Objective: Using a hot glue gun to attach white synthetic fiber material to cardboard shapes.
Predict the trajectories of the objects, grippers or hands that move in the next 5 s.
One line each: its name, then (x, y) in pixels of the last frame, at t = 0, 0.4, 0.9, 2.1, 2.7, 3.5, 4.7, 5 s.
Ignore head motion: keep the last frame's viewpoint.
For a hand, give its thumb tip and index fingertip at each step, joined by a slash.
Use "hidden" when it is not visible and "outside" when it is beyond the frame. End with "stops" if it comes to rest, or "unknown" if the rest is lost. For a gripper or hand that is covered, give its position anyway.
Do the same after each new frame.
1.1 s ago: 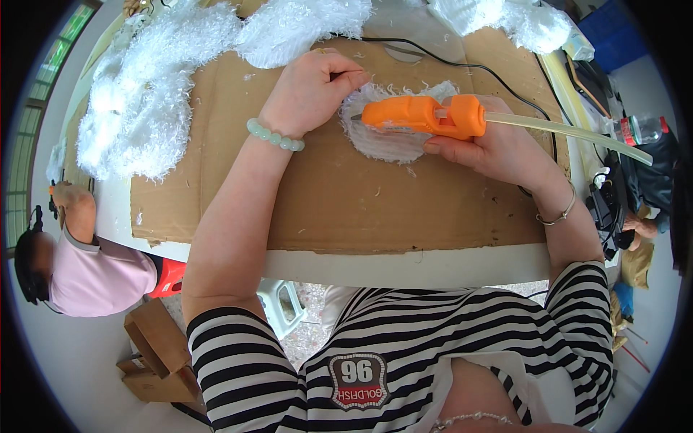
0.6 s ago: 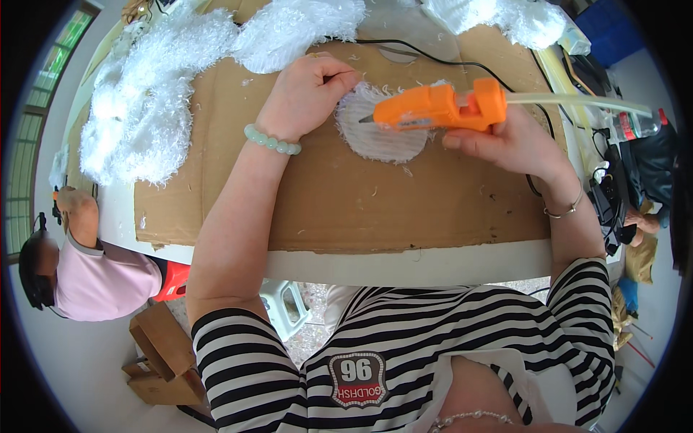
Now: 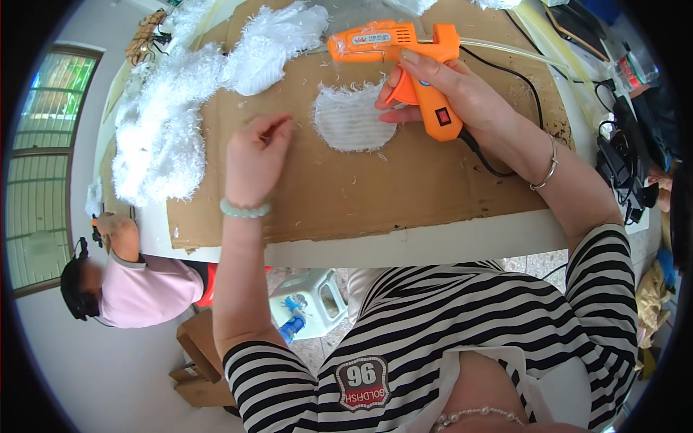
left hand: (287, 125)/(287, 119) (301, 104)/(296, 104) (302, 100)/(300, 100) (288, 119)/(301, 98) (275, 137)/(282, 122) (295, 129)/(301, 112) (329, 119)/(339, 109) (272, 105)/(271, 88)
right hand: (405, 51)/(385, 73) (398, 60)/(384, 85) (400, 41)/(384, 75) (392, 58)/(380, 84) (390, 61)/(379, 82) (388, 64)/(374, 77) (403, 48)/(387, 70) (401, 50)/(386, 75)

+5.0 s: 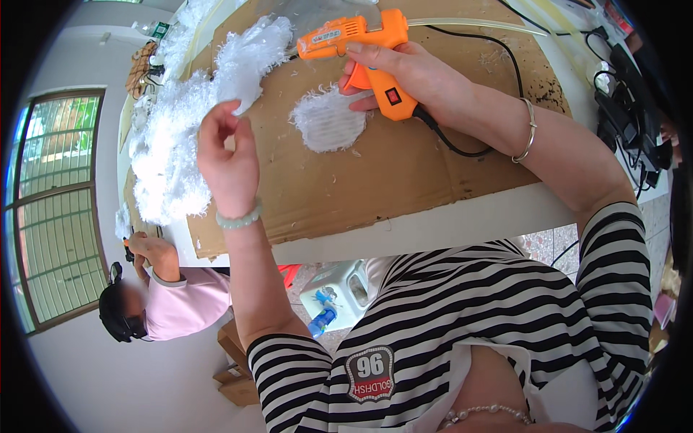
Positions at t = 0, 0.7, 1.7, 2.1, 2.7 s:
orange hot glue gun: (368, 48) (361, 77) (347, 94) (355, 95) (369, 61)
left hand: (255, 121)/(250, 106) (304, 144)/(299, 147) (297, 140)/(297, 144) (297, 139)/(298, 144) (295, 152)/(290, 150)
right hand: (351, 46)/(348, 72) (365, 104)/(362, 96) (352, 125)/(356, 110) (365, 125)/(366, 108) (369, 94)/(360, 82)

